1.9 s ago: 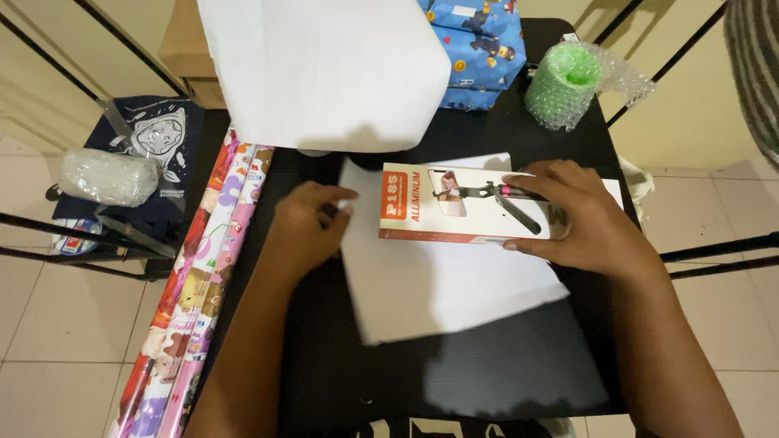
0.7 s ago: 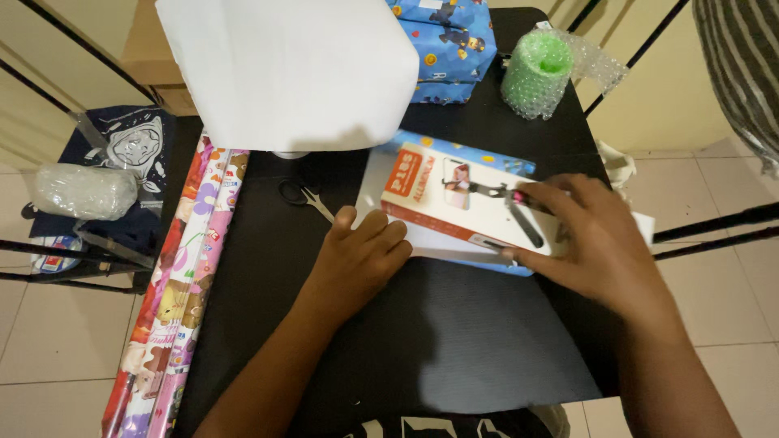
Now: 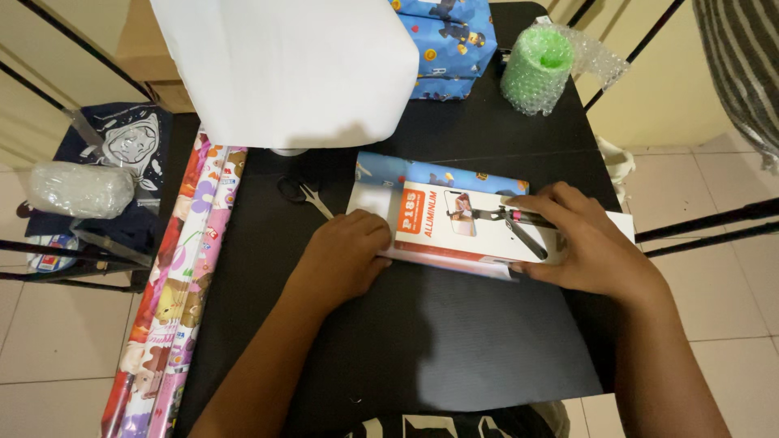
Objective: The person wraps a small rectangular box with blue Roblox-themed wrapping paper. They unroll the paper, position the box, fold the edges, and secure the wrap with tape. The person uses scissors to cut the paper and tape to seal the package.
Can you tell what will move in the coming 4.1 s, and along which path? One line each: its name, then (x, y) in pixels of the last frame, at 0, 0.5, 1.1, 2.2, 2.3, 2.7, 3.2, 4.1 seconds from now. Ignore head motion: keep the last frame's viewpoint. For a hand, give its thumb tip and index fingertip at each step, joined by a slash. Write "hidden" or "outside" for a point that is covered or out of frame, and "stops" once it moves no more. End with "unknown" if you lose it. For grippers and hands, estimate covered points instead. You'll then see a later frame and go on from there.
white and orange product box: (505, 229) (502, 242) (478, 200) (465, 199) (465, 200) (464, 202) (459, 197) (462, 191)
small blue Roblox wrapping paper sheet: (432, 217) (421, 215) (384, 197) (375, 193) (377, 195) (376, 196) (375, 195) (378, 202)
left hand: (389, 265)/(385, 247) (384, 265)/(372, 254) (367, 261)/(358, 240) (381, 253)/(381, 201) (388, 256)/(401, 211) (391, 247)/(400, 218) (400, 268)/(403, 244) (399, 259)/(412, 246)
right hand: (521, 274)/(510, 205) (486, 299)/(479, 210) (465, 247)/(438, 173) (452, 241)/(427, 186) (451, 241)/(427, 187) (446, 240)/(425, 187) (448, 230)/(423, 182) (448, 223)/(424, 179)

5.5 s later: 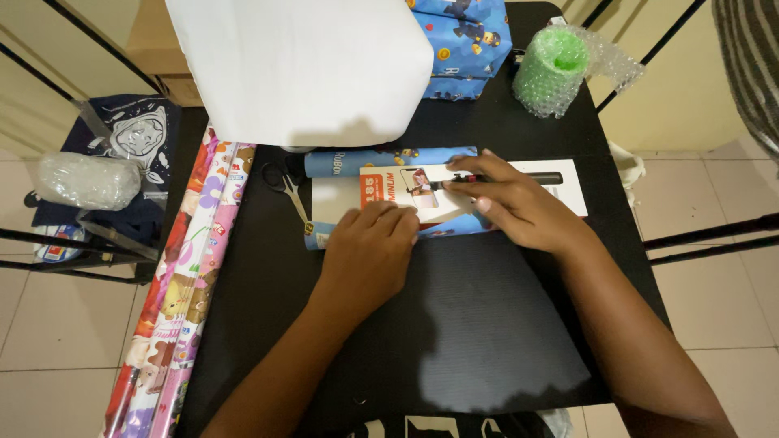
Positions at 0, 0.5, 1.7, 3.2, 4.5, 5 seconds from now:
white and orange product box: (466, 195) (465, 193) (466, 186) (461, 191) (480, 200) (484, 199)
left hand: (412, 236)/(410, 219) (405, 214)/(402, 206) (410, 227)/(422, 214) (411, 226)/(424, 216) (408, 243)/(422, 220) (413, 237)/(423, 212)
right hand: (469, 207)/(446, 186) (460, 219)/(462, 207) (460, 187)/(463, 157) (424, 134)/(417, 115) (455, 231)/(440, 213) (453, 218)/(448, 204)

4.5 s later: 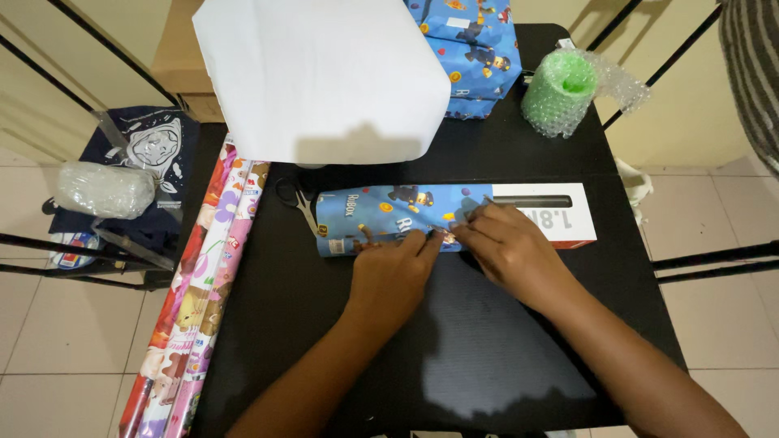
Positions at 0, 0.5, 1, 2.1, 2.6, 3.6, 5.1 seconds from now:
white and orange product box: (493, 215) (497, 214) (498, 215) (498, 216) (491, 217) (491, 214) (499, 197)
small blue Roblox wrapping paper sheet: (405, 217) (406, 214) (406, 211) (406, 212) (404, 214) (402, 212) (405, 200)
left hand: (421, 257)/(435, 234) (426, 250)/(436, 226) (430, 248)/(434, 230) (394, 241)/(409, 231) (332, 222)/(343, 221) (328, 207)/(306, 188) (421, 224)/(444, 212)
right hand: (468, 245)/(454, 227) (466, 232)/(462, 219) (464, 231)/(459, 218) (486, 260)/(462, 241) (479, 258)/(461, 244) (463, 250)/(459, 242) (488, 232)/(496, 175)

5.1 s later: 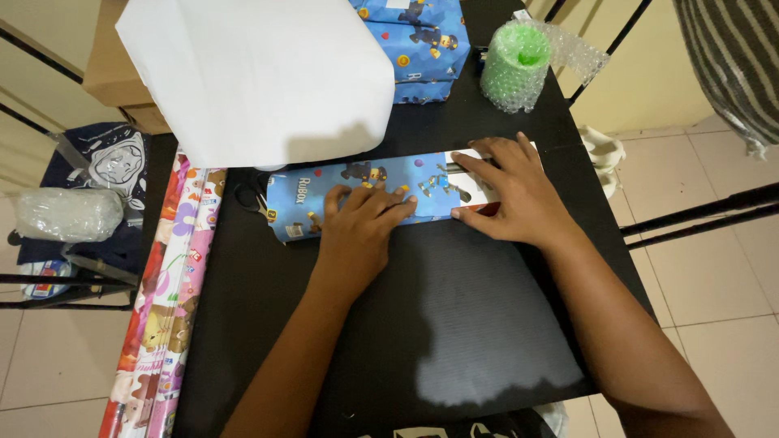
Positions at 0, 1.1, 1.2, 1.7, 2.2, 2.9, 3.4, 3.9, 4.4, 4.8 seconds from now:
white and orange product box: (463, 181) (462, 182) (463, 183) (463, 184) (464, 184) (461, 184) (461, 180) (461, 182) (465, 178) (465, 203)
small blue Roblox wrapping paper sheet: (369, 195) (367, 196) (367, 196) (367, 195) (368, 195) (364, 195) (364, 195) (364, 197) (366, 179) (342, 167)
left hand: (388, 217)/(409, 203) (413, 218)/(412, 205) (408, 215)/(414, 202) (423, 212)/(425, 203) (434, 234)/(441, 198) (423, 243)/(435, 202) (414, 260)/(433, 209) (413, 253)/(432, 212) (428, 250)/(433, 227) (413, 242)/(392, 222)
right hand: (456, 218)/(458, 159) (455, 217)/(460, 160) (453, 217)/(460, 159) (449, 217)/(460, 157) (448, 215)/(459, 159) (450, 213)/(457, 157) (453, 214)/(459, 154) (437, 229)/(421, 169) (449, 213)/(425, 167) (458, 238)/(443, 170)

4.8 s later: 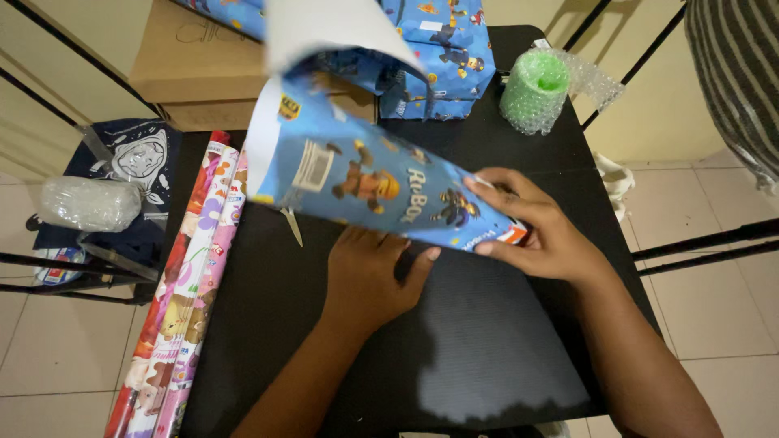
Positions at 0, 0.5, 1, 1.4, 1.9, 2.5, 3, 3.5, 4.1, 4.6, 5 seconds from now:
white and orange product box: (487, 219) (480, 234) (436, 238) (477, 181) (428, 221) (428, 233) (424, 235) (417, 233) (457, 226) (443, 233) (430, 229)
small blue Roblox wrapping paper sheet: (371, 176) (357, 195) (432, 119) (513, 134) (462, 104) (475, 116) (472, 119) (437, 111) (339, 186) (347, 240) (341, 238)
left hand: (434, 253)/(416, 232) (430, 261)/(414, 228) (433, 234)/(404, 186) (435, 241)/(403, 175) (418, 226)/(393, 160) (410, 237)/(389, 172) (407, 238)/(388, 177) (409, 230)/(385, 178) (431, 294)/(411, 294) (429, 271)/(416, 208) (416, 253)/(412, 211)
right hand: (477, 253)/(468, 186) (481, 269)/(461, 207) (479, 227)/(444, 210) (483, 219)/(475, 192) (469, 218)/(456, 196) (472, 219)/(469, 209) (468, 224)/(468, 219) (432, 253)/(453, 209) (448, 253)/(466, 213) (447, 260)/(443, 222) (435, 256)/(427, 211)

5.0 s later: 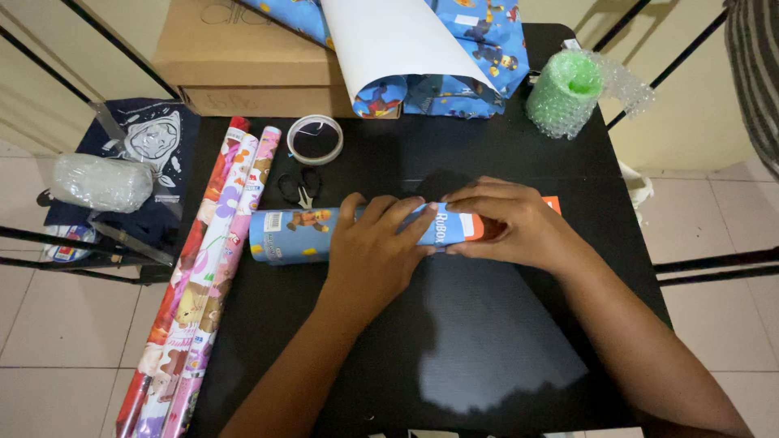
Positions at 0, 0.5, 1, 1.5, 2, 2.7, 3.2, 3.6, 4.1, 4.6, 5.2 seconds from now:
white tape roll: (315, 140) (315, 140) (315, 140) (305, 139) (336, 164) (436, 173) (425, 182) (415, 170) (414, 171) (411, 168) (398, 164)
right hand: (453, 255)/(448, 208) (492, 188)/(489, 186) (470, 183)/(463, 177) (347, 172)/(321, 155) (370, 179)/(368, 172) (474, 200)/(473, 188) (453, 207)/(443, 186) (450, 201)/(440, 183) (447, 201)/(439, 186) (438, 202)/(445, 181) (425, 203)/(437, 191)

